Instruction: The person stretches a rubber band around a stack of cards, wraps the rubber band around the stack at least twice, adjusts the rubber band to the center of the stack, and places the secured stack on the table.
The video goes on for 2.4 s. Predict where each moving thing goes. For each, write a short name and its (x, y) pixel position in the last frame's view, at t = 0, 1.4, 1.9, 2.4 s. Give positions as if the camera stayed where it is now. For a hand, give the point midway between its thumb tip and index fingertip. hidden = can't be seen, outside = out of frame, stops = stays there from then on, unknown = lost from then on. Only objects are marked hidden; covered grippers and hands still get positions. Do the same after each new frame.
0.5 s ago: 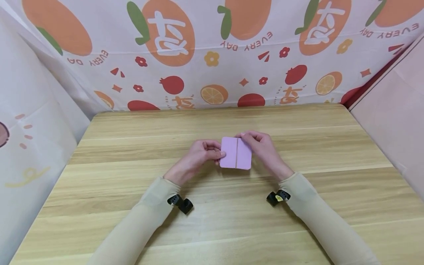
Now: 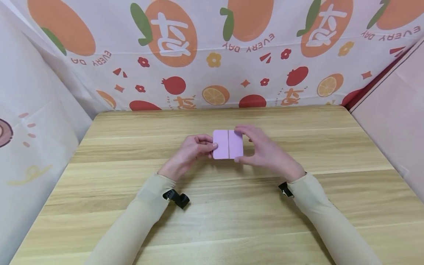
left hand: (206, 146) (207, 149) (209, 153) (208, 154)

